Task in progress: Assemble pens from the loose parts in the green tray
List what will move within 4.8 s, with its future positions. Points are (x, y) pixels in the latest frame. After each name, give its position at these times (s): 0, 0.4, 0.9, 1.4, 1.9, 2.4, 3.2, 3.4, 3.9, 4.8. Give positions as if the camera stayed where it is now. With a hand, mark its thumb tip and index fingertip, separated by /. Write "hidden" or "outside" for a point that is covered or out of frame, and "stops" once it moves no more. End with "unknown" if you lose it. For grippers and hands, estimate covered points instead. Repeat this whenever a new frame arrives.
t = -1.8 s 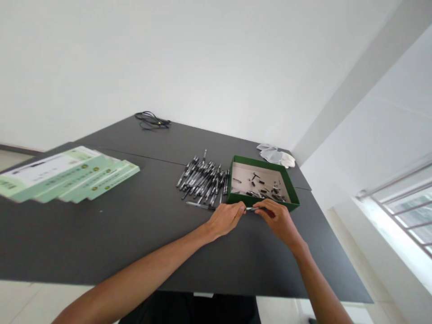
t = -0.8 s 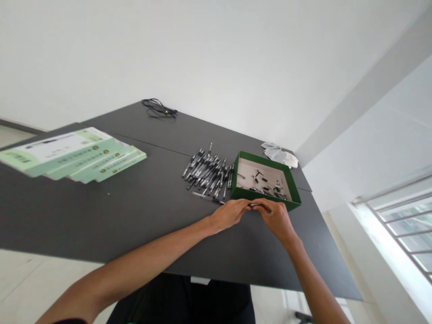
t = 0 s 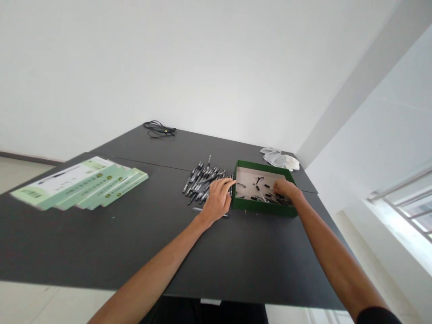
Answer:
clear pen barrel with black grip: hidden (242, 222) (241, 221) (241, 220) (245, 212) (243, 214) (243, 214) (243, 211) (244, 212) (250, 211)
left hand: (229, 193)/(236, 183) (243, 212)/(252, 208) (251, 213)/(242, 229) (250, 212)/(246, 223) (249, 211)/(253, 208) (249, 212)/(253, 211) (248, 214)/(249, 217) (248, 212)/(248, 216) (248, 213)/(248, 216) (253, 215)/(254, 214)
right hand: (271, 186)/(272, 184) (246, 224)/(244, 232) (274, 193)/(273, 192) (274, 185)/(274, 187) (276, 190)/(275, 190) (278, 190)/(277, 190) (262, 187)/(257, 184) (258, 181)/(258, 182) (251, 184)/(253, 179) (261, 211)/(261, 210)

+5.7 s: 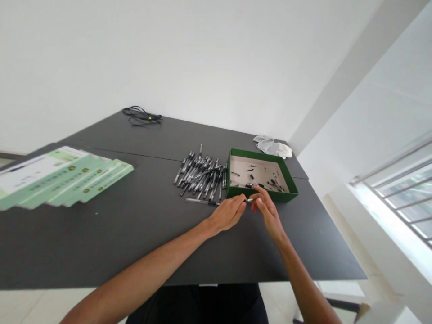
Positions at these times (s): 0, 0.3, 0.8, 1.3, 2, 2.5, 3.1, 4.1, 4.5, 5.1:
clear pen barrel with black grip: (242, 202) (241, 202) (241, 201) (244, 204) (238, 201) (238, 202) (236, 197) (240, 200) (239, 201) (200, 171)
silver pen tip: (250, 200) (247, 199) (247, 199) (251, 202) (245, 196) (247, 199) (245, 192) hidden hidden hidden
pen cap with black clip: hidden hidden hidden hidden hidden hidden (250, 173) (250, 196) (247, 198) hidden
left hand: (247, 204)/(246, 208) (245, 204)/(246, 207) (244, 203)/(244, 209) (248, 208)/(249, 210) (244, 202)/(247, 203) (244, 203)/(246, 207) (242, 198)/(247, 194) (245, 202)/(250, 193) (243, 204)/(248, 194) (205, 178)/(209, 161)
right hand: (259, 199)/(250, 193) (251, 209)/(246, 206) (249, 211)/(250, 203) (251, 206)/(251, 202) (258, 184)/(253, 181) (234, 183)/(230, 183) (252, 177)/(248, 176) (255, 197)/(249, 194) (249, 199)/(246, 197) (269, 181)/(261, 176)

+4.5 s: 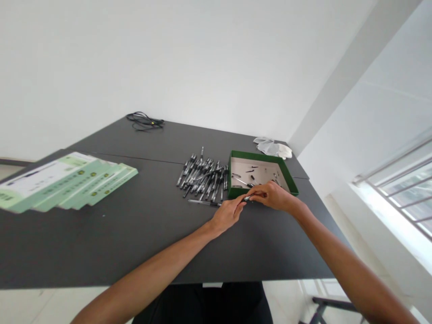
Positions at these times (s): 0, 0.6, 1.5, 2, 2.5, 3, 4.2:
clear pen barrel with black grip: (241, 202) (203, 173) hidden hidden hidden hidden hidden
clear pen barrel with black grip: (243, 183) (243, 183) (244, 184) (231, 200) (242, 210) (242, 211) (243, 199)
left hand: (244, 204)/(249, 195) (207, 180)/(211, 163) (236, 194)/(240, 181) (238, 199)/(238, 208) (248, 211)/(245, 219) (249, 213)/(246, 219) (247, 204)/(250, 197)
right hand: (250, 199)/(247, 197) (269, 181)/(262, 176) (251, 189)/(248, 189) (261, 174)/(256, 176) (232, 182)/(233, 181) (234, 186)/(234, 185) unknown

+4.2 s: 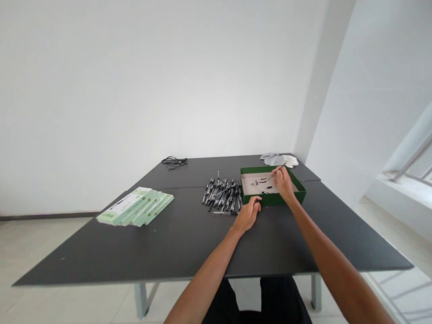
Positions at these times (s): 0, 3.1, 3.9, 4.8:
clear pen barrel with black grip: (256, 202) (248, 195) stops
left hand: (258, 203)/(261, 199) (250, 196)/(254, 198) stops

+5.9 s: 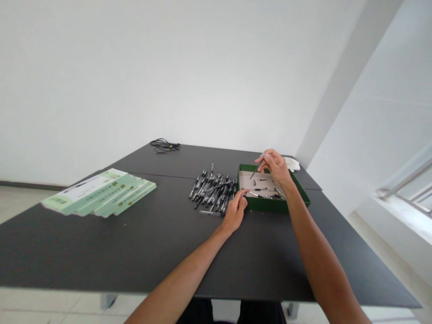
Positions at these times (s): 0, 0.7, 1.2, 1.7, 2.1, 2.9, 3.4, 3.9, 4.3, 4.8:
thin ink refill: (257, 168) (258, 183) (259, 186) (259, 186) hidden hidden hidden hidden hidden hidden
thin ink refill: hidden hidden hidden hidden (255, 190) (248, 185) (248, 185) (248, 185) (248, 185) hidden
left hand: (245, 198)/(249, 192) (246, 199)/(250, 198) (247, 199)/(250, 199) (247, 199)/(251, 198) (247, 199)/(251, 197) (247, 201)/(249, 195) (250, 201)/(249, 205) (249, 200)/(249, 203) (245, 199)/(247, 199) (242, 195)/(242, 192)
right hand: (265, 156)/(265, 158) (266, 190)/(266, 187) (269, 188)/(269, 185) (273, 190)/(274, 188) (263, 194)/(265, 193) (272, 181)/(267, 181) (268, 194)/(266, 194) (265, 197)/(262, 196) (267, 199)/(264, 198) (255, 184)/(253, 185)

